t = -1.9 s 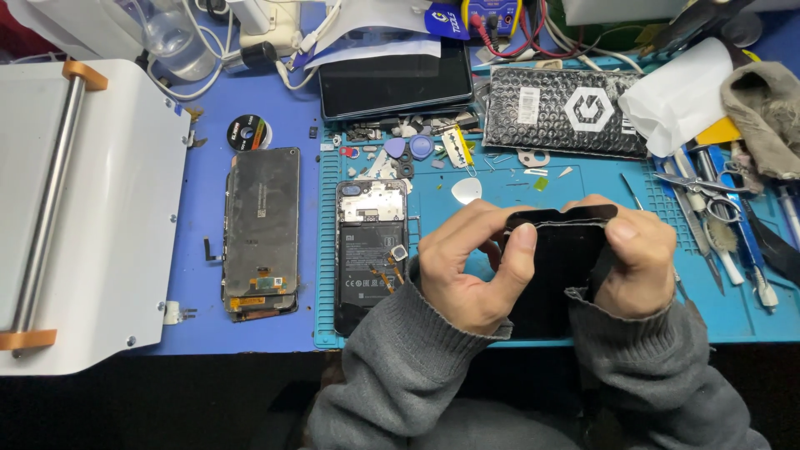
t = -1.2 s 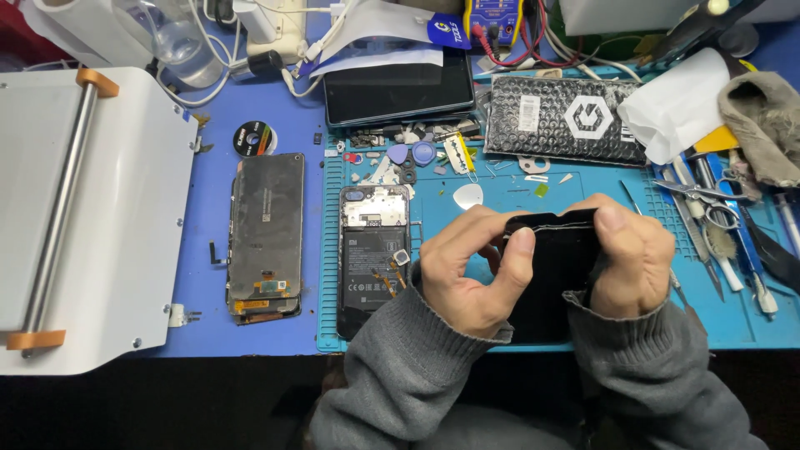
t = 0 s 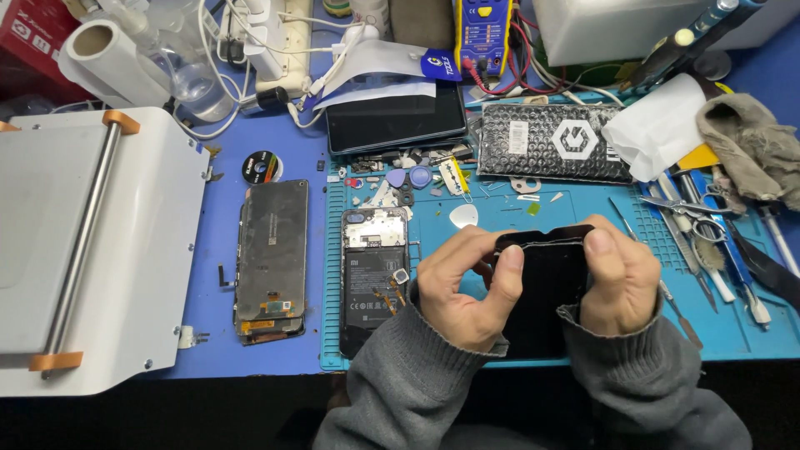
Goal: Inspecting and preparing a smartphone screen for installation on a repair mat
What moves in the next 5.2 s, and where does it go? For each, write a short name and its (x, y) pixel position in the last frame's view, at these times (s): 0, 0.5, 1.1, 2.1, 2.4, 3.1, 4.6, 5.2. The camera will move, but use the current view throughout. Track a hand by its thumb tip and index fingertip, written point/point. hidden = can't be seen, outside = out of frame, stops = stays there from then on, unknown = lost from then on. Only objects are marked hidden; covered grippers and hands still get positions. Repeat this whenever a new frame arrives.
right hand: (597, 231)/(569, 258) (582, 239)/(554, 272) (598, 250)/(557, 275) (576, 253)/(536, 256) (565, 254)/(536, 258) (562, 256)/(535, 251) (554, 254)/(531, 248) (549, 238)/(528, 241)

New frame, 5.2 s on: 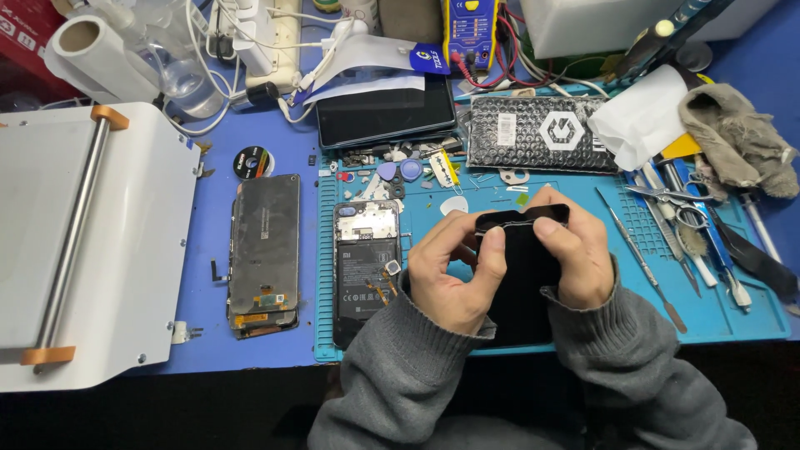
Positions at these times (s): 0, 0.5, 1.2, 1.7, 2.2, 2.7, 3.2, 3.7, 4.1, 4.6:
left hand: (497, 228)/(505, 220) (478, 219)/(499, 179) (517, 222)/(510, 214) (516, 226)/(507, 214) (556, 244)/(508, 211) (549, 228)/(509, 225) (550, 229)/(502, 231) (530, 220)/(500, 224) (528, 220)/(504, 222) (529, 225)/(503, 214)
right hand: (536, 221)/(516, 227) (538, 236)/(511, 213) (542, 236)/(520, 235) (544, 235)/(523, 229) (555, 236)/(528, 222) stops

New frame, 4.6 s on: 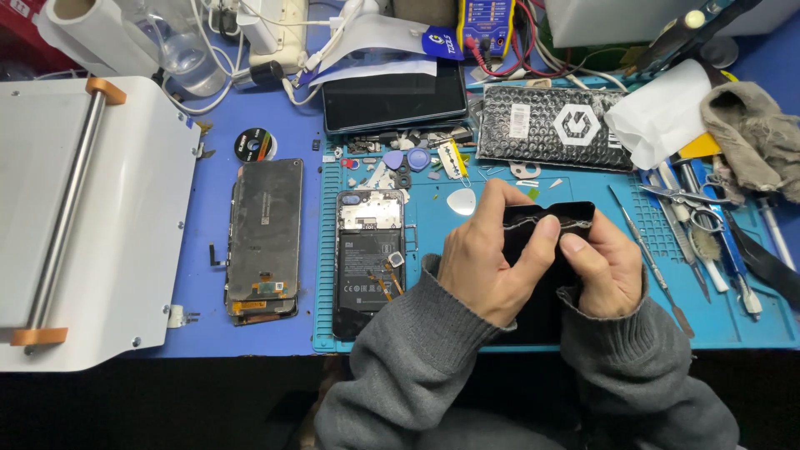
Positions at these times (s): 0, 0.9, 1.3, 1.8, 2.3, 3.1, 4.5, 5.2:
left hand: (552, 226)/(524, 213) (540, 225)/(527, 218) (540, 223)/(527, 217) (527, 223)/(524, 218) (526, 227)/(524, 217) (541, 233)/(525, 218) (535, 227)/(524, 213) (523, 228)/(522, 211)

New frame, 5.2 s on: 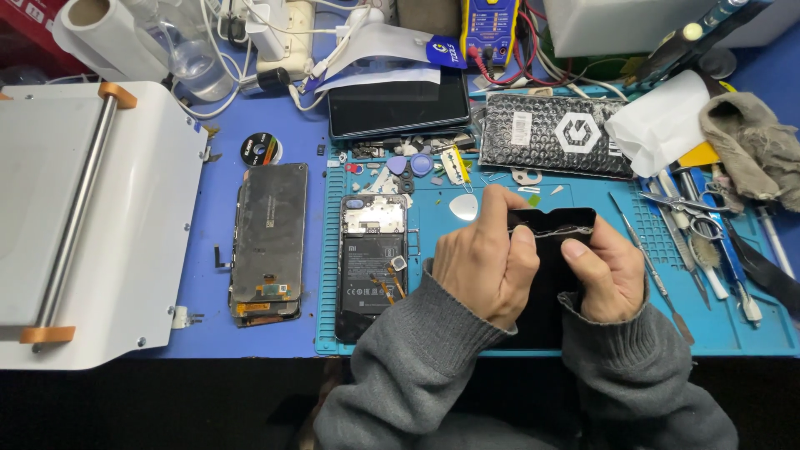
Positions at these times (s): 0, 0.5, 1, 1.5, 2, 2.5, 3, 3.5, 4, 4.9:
left hand: (524, 231)/(523, 214) (531, 230)/(524, 214) (535, 235)/(513, 219) (524, 221)/(514, 231) (527, 233)/(514, 231) (523, 227)/(516, 230) (513, 235)/(517, 234) (518, 232)/(518, 232) (537, 229)/(520, 233) (537, 229)/(525, 228)

